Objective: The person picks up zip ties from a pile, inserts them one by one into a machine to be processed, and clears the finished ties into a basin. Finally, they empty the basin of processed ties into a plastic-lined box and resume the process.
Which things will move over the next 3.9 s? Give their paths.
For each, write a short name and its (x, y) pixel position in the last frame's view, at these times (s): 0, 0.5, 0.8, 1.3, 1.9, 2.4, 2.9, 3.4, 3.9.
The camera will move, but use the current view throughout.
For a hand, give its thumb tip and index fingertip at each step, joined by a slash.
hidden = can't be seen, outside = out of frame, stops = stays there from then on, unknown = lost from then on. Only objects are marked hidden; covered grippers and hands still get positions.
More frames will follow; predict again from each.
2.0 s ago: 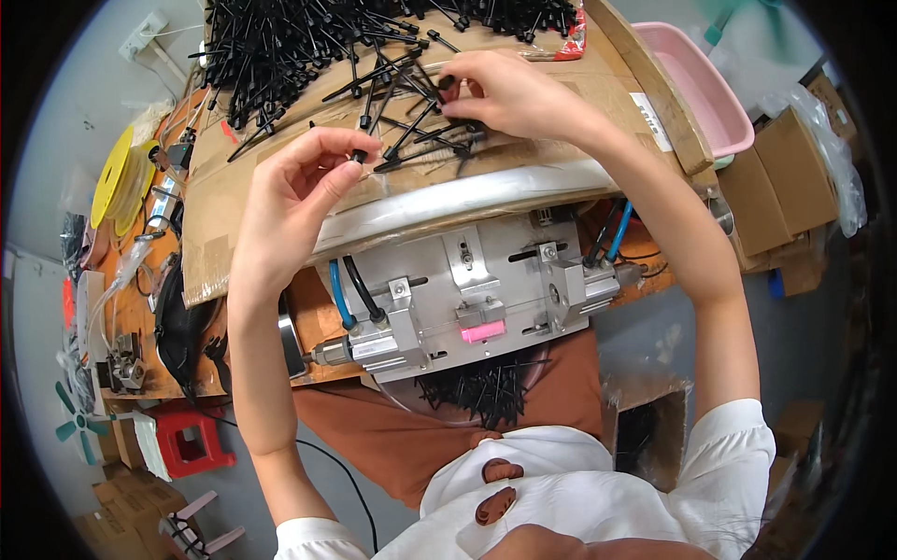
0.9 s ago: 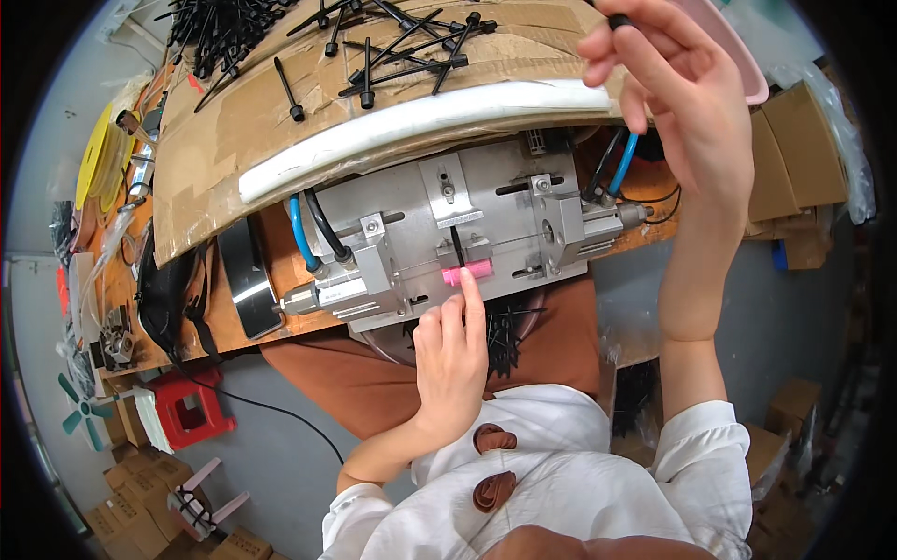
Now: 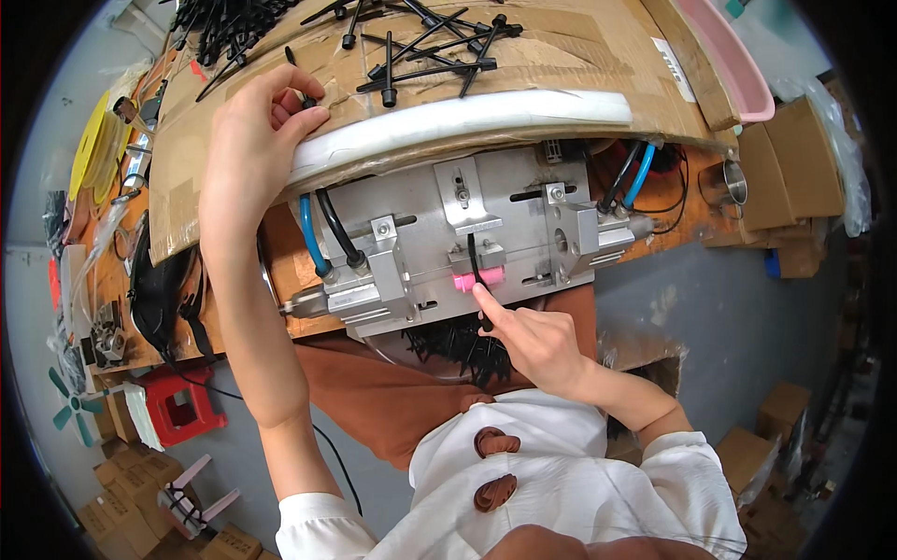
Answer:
black zip tie: (475, 272) (483, 269) (472, 242) (742, 24) hidden hidden hidden hidden hidden
short black zip tie: (299, 77) (295, 74) (296, 70) (303, 64) (405, 171) (477, 255) hidden hidden hidden
black zip tie: hidden hidden hidden hidden hidden (651, 39) (480, 270) (476, 282) (476, 282)
black zip tie: hidden hidden hidden hidden hidden hidden (394, 49) (340, 82) (424, 254)
left hand: (319, 114)/(311, 95) (320, 112)/(312, 96) (322, 112)/(317, 96) (311, 113)/(310, 97) (411, 327)/(392, 263) (480, 329)/(483, 273) (361, 70)/(366, 48) (294, 126)/(300, 103) (441, 330)/(435, 268)
right hand: (493, 329)/(479, 287) (498, 327)/(485, 284) (495, 292)/(460, 239) (738, 25)/(734, 7) (456, 25)/(436, 15) (661, 84)/(635, 59) (488, 333)/(487, 284) (500, 210)/(475, 169) (489, 7)/outside

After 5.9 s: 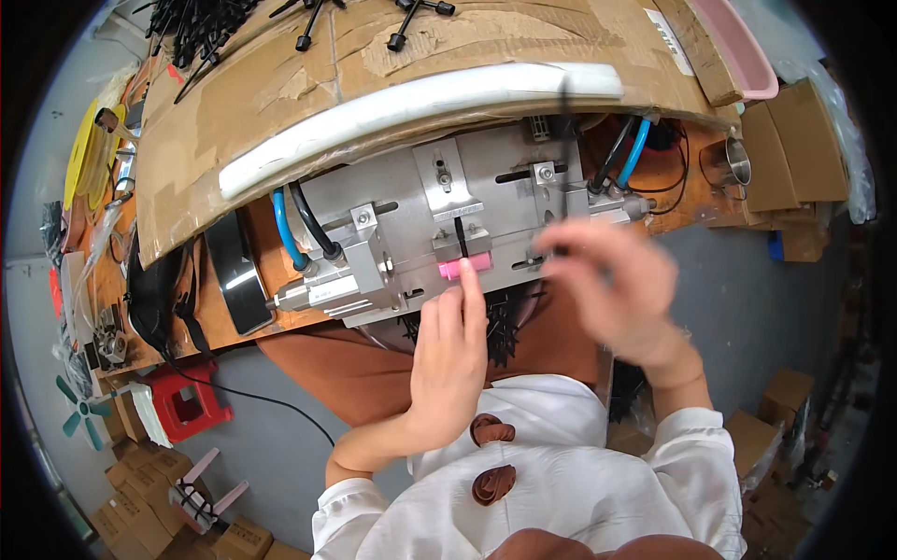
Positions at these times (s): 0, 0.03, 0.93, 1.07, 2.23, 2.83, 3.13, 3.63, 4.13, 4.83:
black zip tie: (565, 161) (544, 216) hidden hidden hidden hidden hidden hidden hidden hidden
black zip tie: hidden hidden (377, 54) (348, 89) hidden hidden hidden hidden hidden hidden
black zip tie: hidden hidden hidden outside (564, 154) (466, 250) (462, 265) (462, 265) hidden hidden
short black zip tie: hidden hidden hidden hidden hidden (350, 48) (294, 86) (303, 79) (415, 241) hidden
left hand: (460, 328)/(466, 263) (460, 331)/(463, 265) (352, 120)/(364, 102) (323, 176)/(340, 148) (447, 263)/(467, 190) (351, 54)/(363, 36) (295, 122)/(324, 102) (301, 103)/(314, 80) (430, 323)/(429, 264) (410, 224)/(406, 140)
right hand: (544, 262)/(547, 214) (531, 283)/(532, 236) outside (384, 1)/outside (567, 245)/(560, 172) (486, 317)/(464, 263) outside outside outside (516, 310)/(514, 259)

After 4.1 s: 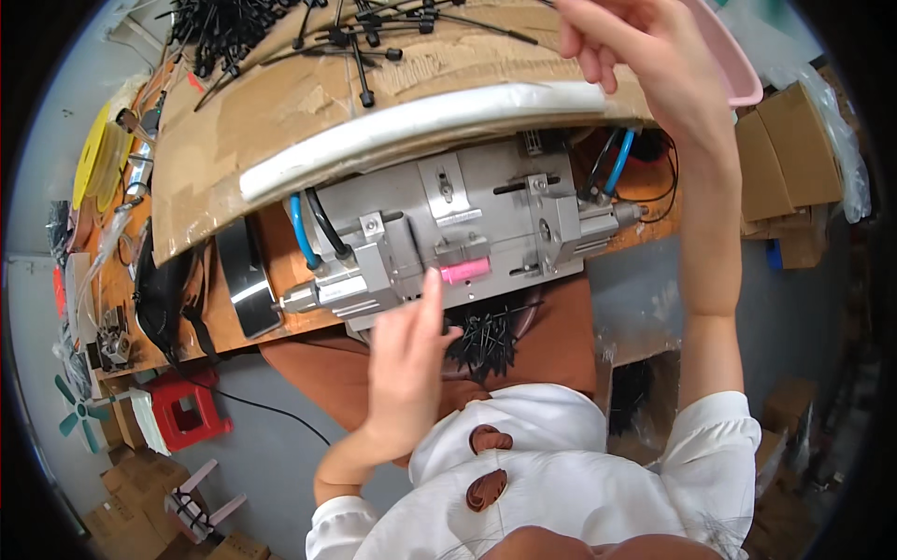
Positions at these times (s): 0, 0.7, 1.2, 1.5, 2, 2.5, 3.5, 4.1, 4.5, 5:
black zip tie: hidden (505, 254) (473, 266) hidden hidden hidden hidden hidden hidden hidden
black zip tie: (359, 67) (359, 67) (322, 82) (294, 95) (464, 253) hidden hidden hidden hidden hidden
black zip tie: hidden hidden hidden (443, 27) (455, 142) (465, 275) hidden hidden hidden hidden
black zip tie: hidden hidden (380, 67) (380, 67) (380, 67) (379, 67) (458, 257) hidden hidden hidden
black zip tie: hidden hidden hidden hidden hidden hidden (538, 137) (460, 264) (470, 260) hidden
black zip tie: hidden hidden hidden hidden hidden hidden hidden hidden (349, 78) (458, 255)
black zip tie: (488, 27) (488, 27) (488, 27) (488, 27) (488, 27) (488, 27) hidden hidden (519, 26) (608, 59)
left hand: (431, 329)/(430, 271) (413, 237)/(411, 162) (324, 103)/(342, 83) (285, 167)/(284, 133) (467, 334)/(469, 274) (397, 73)/(374, 53) (455, 318)/(457, 252) (413, 55)/(405, 46) (358, 164)/(359, 121) (461, 332)/(464, 273)
right hand: (546, 13)/outside (510, 317)/(506, 267) (503, 301)/(480, 252) (461, 17)/(456, 5) (592, 33)/(571, 15) (475, 335)/(471, 285) (550, 220)/(532, 173) (484, 325)/(467, 283) (540, 26)/(540, 6) (605, 122)/(599, 101)

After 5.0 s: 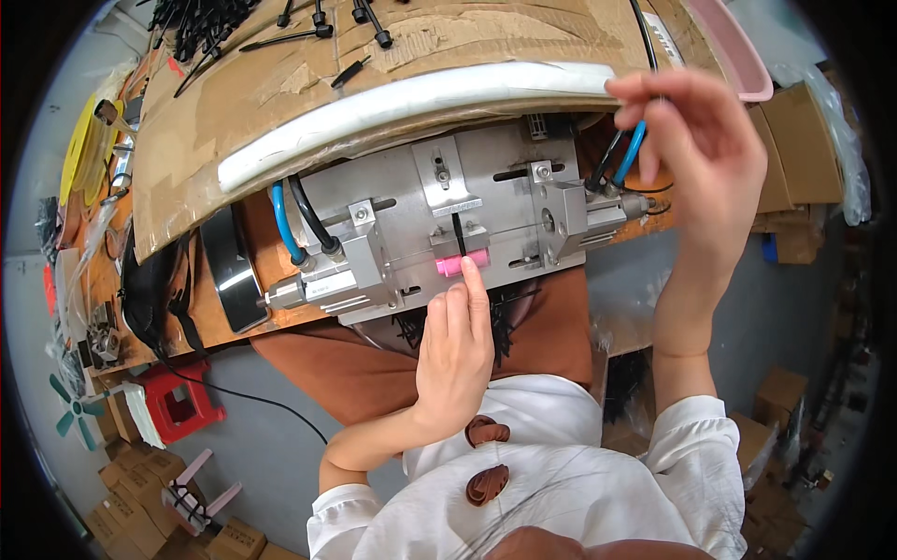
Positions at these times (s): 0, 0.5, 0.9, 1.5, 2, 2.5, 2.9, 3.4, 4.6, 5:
black zip tie: (645, 35) (467, 254) (475, 246) hidden hidden hidden hidden hidden hidden hidden
black zip tie: (370, 17) (391, 27) (347, 8) (464, 242) (476, 254) hidden hidden hidden hidden hidden
black zip tie: hidden hidden hidden hidden (506, 251) (466, 258) hidden hidden hidden hidden
black zip tie: (285, 39) (285, 39) (285, 39) (285, 39) (285, 39) (271, 49) (452, 244) hidden hidden hidden
black zip tie: hidden hidden hidden hidden hidden hidden hidden (487, 17) (608, 35) (462, 256)
left hand: (460, 322)/(466, 260) (398, 25)/(390, 3) (318, 55)/(327, 32) (463, 326)/(469, 265) (383, 145)/(368, 90) (282, 79)/(270, 71) (451, 330)/(457, 271) (447, 278)/(459, 207) (458, 330)/(471, 263) (367, 11)/outside
right hand: (640, 104)/(633, 80) (477, 318)/(471, 270) (487, 316)/(471, 260) outside (506, 318)/(508, 267) (491, 267)/(469, 205) outside (548, 277)/(545, 240) (603, 45)/(590, 30) (485, 322)/(479, 276)

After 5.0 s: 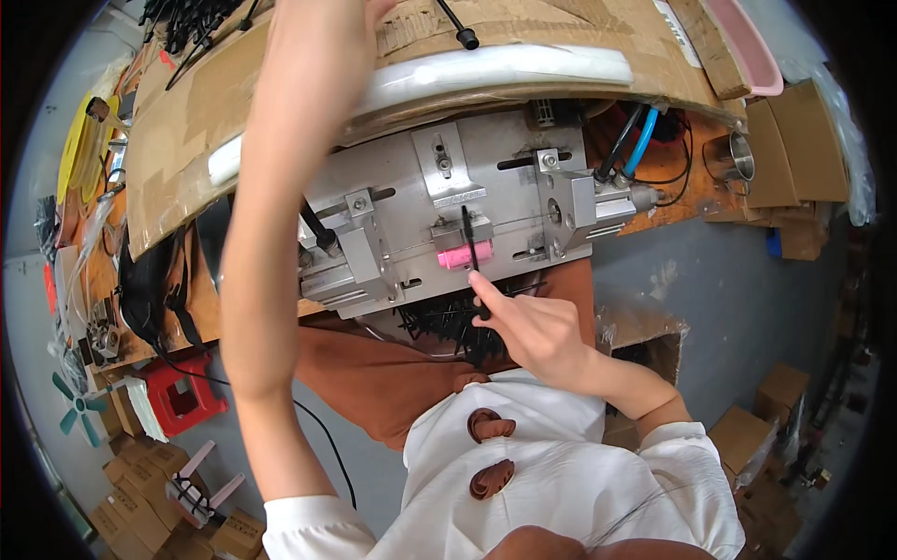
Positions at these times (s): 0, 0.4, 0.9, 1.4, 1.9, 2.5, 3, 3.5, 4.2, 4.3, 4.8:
black zip tie: hidden (335, 33) (478, 229) hidden hidden hidden hidden hidden hidden hidden hidden
black zip tie: (453, 18) (453, 18) (603, 22) (474, 240) (472, 259) hidden hidden hidden hidden hidden hidden
black zip tie: hidden hidden hidden (262, 8) (340, 79) (473, 226) hidden hidden hidden hidden hidden
black zip tie: hidden hidden hidden hidden hidden (571, 148) (477, 241) (474, 248) hidden hidden hidden
black zip tie: hidden hidden hidden hidden hidden hidden outside (380, 186) (479, 245) hidden hidden
black zip tie: hidden hidden hidden hidden hidden hidden hidden hidden (525, 226) (484, 240) (479, 275)
left hand: outside (360, 100)/(356, 9) (474, 308)/(478, 249) (264, 19)/outside (403, 296)/(397, 218) (455, 298)/(468, 229) (313, 4)/outside (401, 295)/(399, 212) (466, 327)/(472, 260) (459, 336)/(464, 271) (503, 378)/(520, 348)
right hand: (492, 313)/(487, 267) (503, 260)/(508, 176) (582, 46)/(573, 33) (487, 312)/(480, 261) (424, 10)/outside (552, 256)/(552, 226) (494, 308)/(480, 261) outside (530, 298)/(530, 245) (500, 313)/(493, 262) (506, 173)/(466, 131)

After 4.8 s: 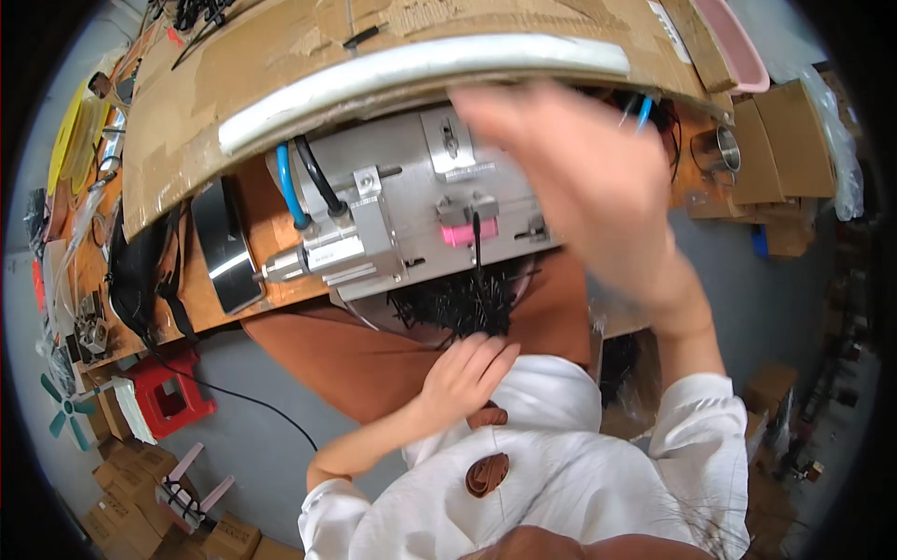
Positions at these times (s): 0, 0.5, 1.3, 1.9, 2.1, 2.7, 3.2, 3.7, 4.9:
translucent pink basin: (446, 297) (446, 297) (446, 297) (445, 264) (495, 266) (640, 293) (670, 335) (673, 426) (754, 335)
heap of black zip ties: (457, 300) (443, 286) (452, 292) (443, 263) (490, 255) (615, 274) (648, 317) (667, 407) (604, 364)
short black zip tie fragment: (363, 36) (359, 21) (743, 29) hidden hidden hidden hidden hidden hidden
left hand: (498, 365)/(514, 333) (475, 287)/(483, 263) (466, 273)/(471, 243) (345, 235)/(341, 222) (392, 246)/(393, 240) (534, 276)/(526, 286) (609, 253)/(607, 227) (598, 282)/(599, 261) (726, 264)/(713, 240)
right hand: (502, 150)/(465, 106) (366, 24)/(378, 14) (744, 26)/(744, 26) (525, 225)/(524, 216) (589, 223)/(590, 214) (681, 238)/(679, 222) (711, 311)/(710, 293) (713, 385)/(714, 378) (605, 348)/(621, 343)

